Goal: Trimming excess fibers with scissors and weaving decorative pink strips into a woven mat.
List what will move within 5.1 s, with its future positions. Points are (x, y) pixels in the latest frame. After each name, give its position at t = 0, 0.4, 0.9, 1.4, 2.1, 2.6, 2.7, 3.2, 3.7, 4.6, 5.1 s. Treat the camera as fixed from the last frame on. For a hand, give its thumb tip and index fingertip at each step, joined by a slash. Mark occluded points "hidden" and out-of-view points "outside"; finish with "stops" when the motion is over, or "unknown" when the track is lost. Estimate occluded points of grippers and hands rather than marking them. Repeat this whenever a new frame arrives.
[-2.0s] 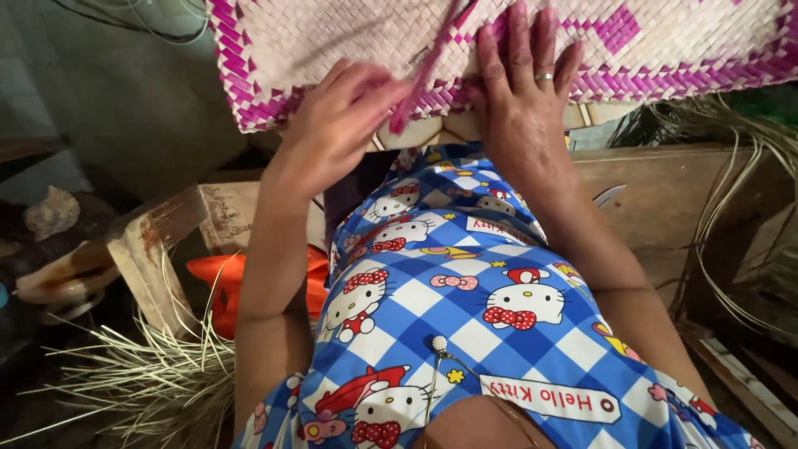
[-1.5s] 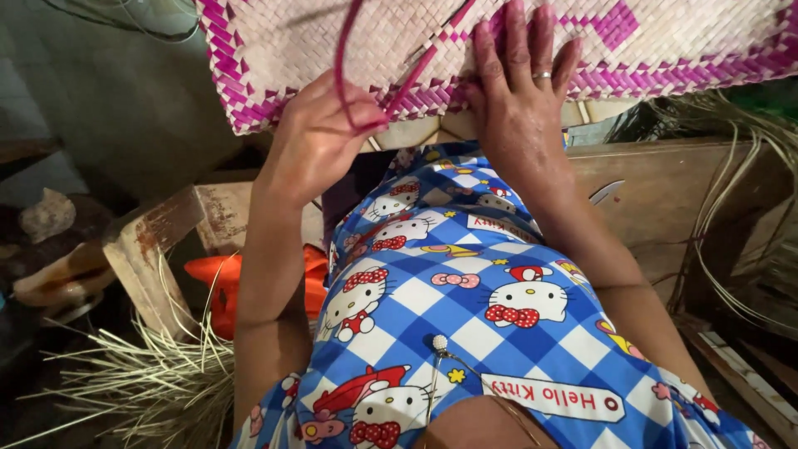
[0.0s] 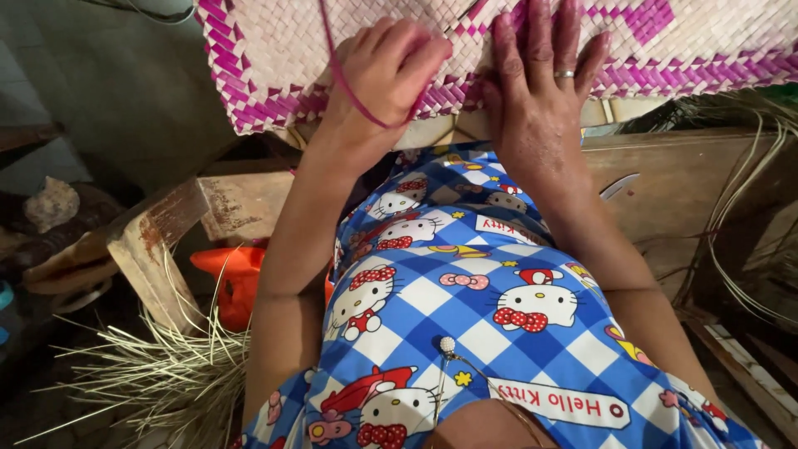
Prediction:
pink fiber strip: (355, 102) (338, 125) (339, 106) (331, 103) (321, 117) (321, 118) (317, 109) (389, 97) (419, 105) (412, 96) (401, 117)
left hand: (409, 57)/(440, 49) (413, 50)/(434, 50) (409, 56)/(432, 56) (400, 59)/(433, 48) (424, 49)/(434, 47) (427, 51)/(434, 47) (418, 59)/(432, 51) (428, 49)/(414, 27) (421, 61)/(418, 22) (352, 183)/(353, 162) (329, 184)/(332, 190)
right hand: (486, 74)/(502, 18) (488, 70)/(503, 14) (487, 71)/(501, 15) (486, 71)/(502, 15) (486, 72)/(501, 14) (486, 74)/(502, 15) (488, 72)/(501, 14) outside outside (501, 29)/outside (378, 190)/(372, 186)

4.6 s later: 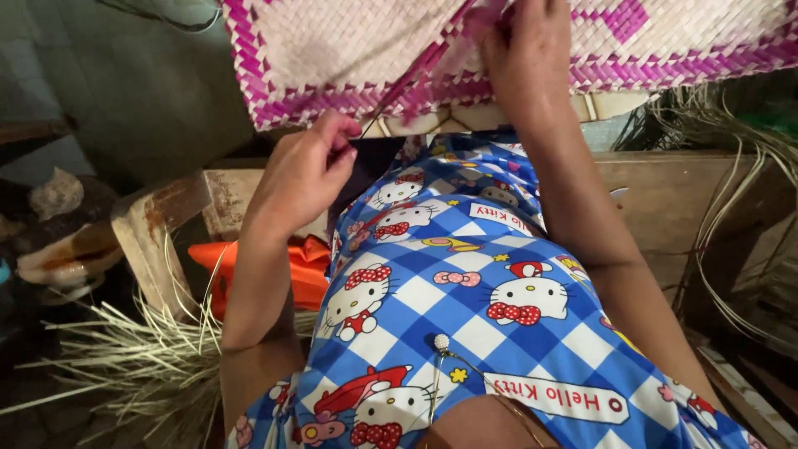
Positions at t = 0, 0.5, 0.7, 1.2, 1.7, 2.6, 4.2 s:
pink fiber strip: (411, 77) (401, 81) (411, 55) (396, 56) (375, 135) (398, 142) (437, 32)
left hand: (353, 157)/(355, 137) (333, 143)/(336, 145) (337, 148)/(340, 149) (436, 115)/(412, 64) (466, 154)/(461, 69) (364, 146)/(374, 143) (433, 52)/(424, 38)
right hand: (492, 26)/outside (377, 156)/(372, 142) (393, 96)/(394, 75) (388, 95)/(390, 83) (323, 234)/(326, 234) (373, 236)/(391, 250) (631, 3)/(629, 5)

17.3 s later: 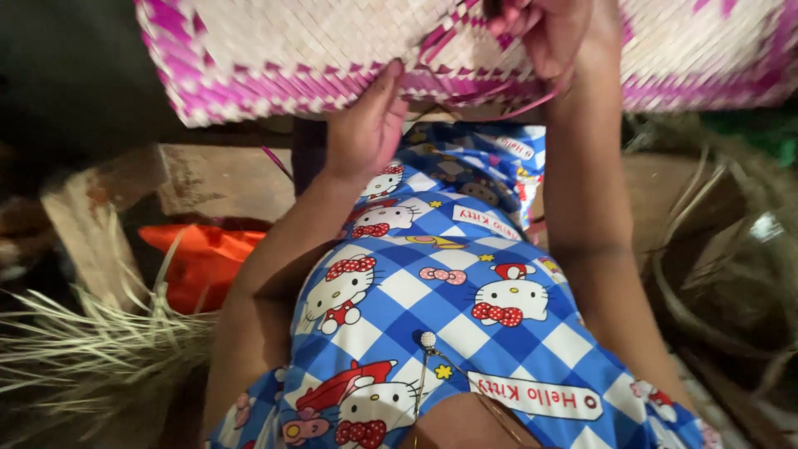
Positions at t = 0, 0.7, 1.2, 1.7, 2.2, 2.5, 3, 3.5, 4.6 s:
woven mat with pink border: (480, 52) (446, 37) (446, 38) (427, 40) (419, 43) (428, 42) (443, 38) (452, 36) (458, 33)
pink fiber strip: (511, 102) (504, 90) (497, 99) (487, 105) (485, 110) (493, 101) (506, 94) (520, 66) (515, 70)
left hand: (387, 82)/(412, 86) (379, 84)/(366, 55) (376, 81)/(376, 57) (383, 86)/(367, 52) (378, 66)/(362, 32) (378, 65)/(360, 31) (386, 63)/(367, 33) (387, 59)/(374, 81) (381, 71)/(370, 43)
right hand: outside/(522, 4) outside outside outside outside outside outside outside outside

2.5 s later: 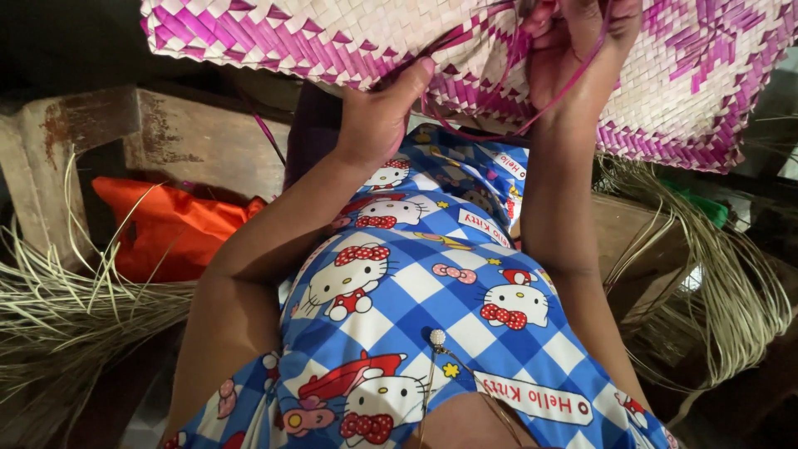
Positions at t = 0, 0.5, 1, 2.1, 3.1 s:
woven mat with pink border: (480, 62) (490, 62) (497, 62) (494, 59) (497, 54)
pink fiber strip: (524, 127) (529, 123) (549, 102) (525, 102) (512, 176)
thin metal weaving needle: (489, 10) (497, 12) (505, 15) hidden (616, 51)
left hand: (428, 71)/(419, 36) (431, 71)/(421, 39) (433, 68)/(417, 85) (413, 76)/(414, 48) (418, 77)/(424, 49)
right hand: outside outside/(588, 2) outside/(588, 2) outside (552, 60)/(525, 80)

